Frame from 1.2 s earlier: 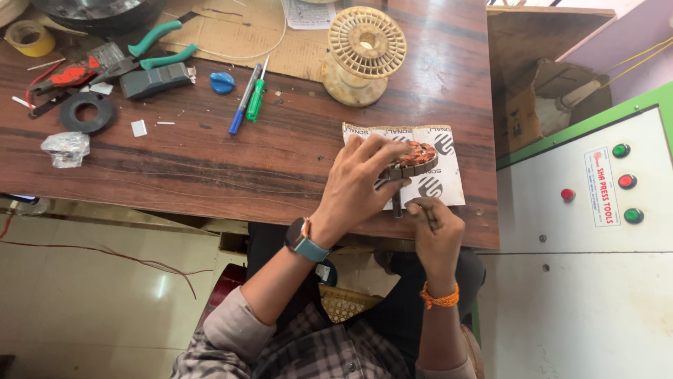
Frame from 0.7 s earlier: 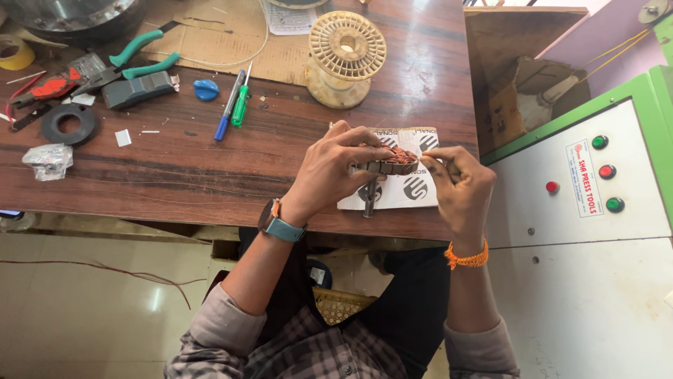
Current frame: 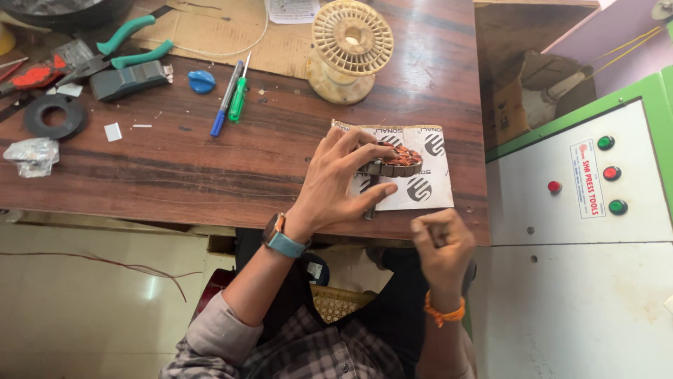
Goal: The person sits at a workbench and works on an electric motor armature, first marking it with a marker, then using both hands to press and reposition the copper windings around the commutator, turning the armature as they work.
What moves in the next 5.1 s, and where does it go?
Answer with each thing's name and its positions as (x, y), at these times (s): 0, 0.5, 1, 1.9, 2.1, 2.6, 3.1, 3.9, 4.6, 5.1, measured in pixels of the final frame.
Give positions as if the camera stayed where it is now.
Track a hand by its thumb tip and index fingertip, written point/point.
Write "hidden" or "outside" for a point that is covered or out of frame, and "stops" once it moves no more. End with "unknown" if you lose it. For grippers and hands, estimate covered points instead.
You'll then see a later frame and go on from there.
left hand: (393, 188)/(390, 155) (388, 181)/(391, 156) (395, 165)/(371, 103) (372, 164)/(360, 115) (377, 173)/(365, 122) (392, 178)/(401, 154) (401, 177)/(393, 128) (371, 168)/(365, 138) (386, 179)/(397, 156) (390, 182)/(391, 140)
right hand: (415, 219)/(421, 225) (435, 172)/(445, 177) (404, 133)/(413, 131) (379, 190)/(382, 197) (376, 197)/(380, 206) (429, 176)/(438, 176) (407, 138)/(418, 135) (373, 191)/(377, 200) (423, 189)/(427, 193) (408, 142)/(419, 142)

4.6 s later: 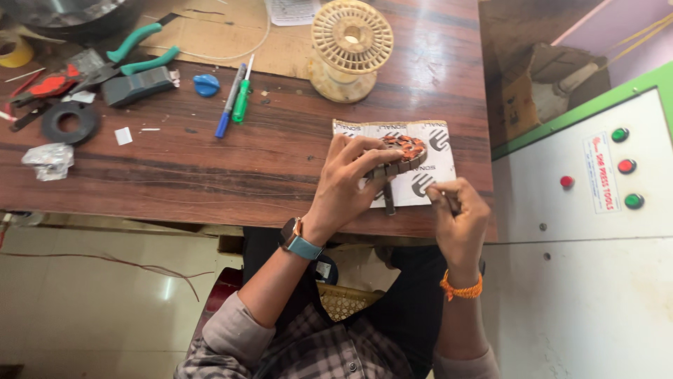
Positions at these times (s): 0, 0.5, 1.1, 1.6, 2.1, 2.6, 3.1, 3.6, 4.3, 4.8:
left hand: (390, 175)/(399, 152) (393, 178)/(393, 136) (388, 157)/(366, 103) (395, 182)/(393, 148) (394, 173)/(405, 151) (396, 155)/(376, 103) (377, 163)/(361, 115) (395, 176)/(397, 154) (404, 159)/(382, 111) (383, 153)/(363, 109)
right hand: (427, 185)/(432, 189) (410, 138)/(422, 138) (394, 155)/(405, 155) (402, 191)/(404, 197) (425, 155)/(434, 154) (396, 134)/(410, 128) (380, 189)/(387, 198) (428, 190)/(430, 189) (401, 132)/(413, 126) (392, 169)/(398, 175)

